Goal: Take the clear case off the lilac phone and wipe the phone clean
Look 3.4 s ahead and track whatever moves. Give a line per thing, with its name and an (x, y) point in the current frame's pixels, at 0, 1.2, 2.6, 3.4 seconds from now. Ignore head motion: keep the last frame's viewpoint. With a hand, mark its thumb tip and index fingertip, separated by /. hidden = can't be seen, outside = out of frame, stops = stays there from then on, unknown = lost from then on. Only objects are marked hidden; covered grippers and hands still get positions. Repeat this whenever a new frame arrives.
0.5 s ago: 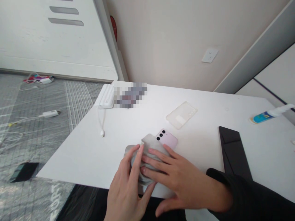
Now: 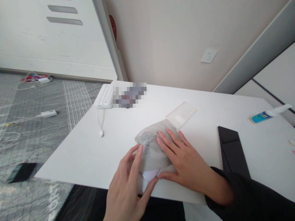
grey cleaning cloth: (156, 146) (155, 149) (157, 149) (150, 161)
right hand: (156, 182)/(152, 144) (154, 184)/(150, 147) (155, 191)/(152, 148) (156, 199)/(146, 160)

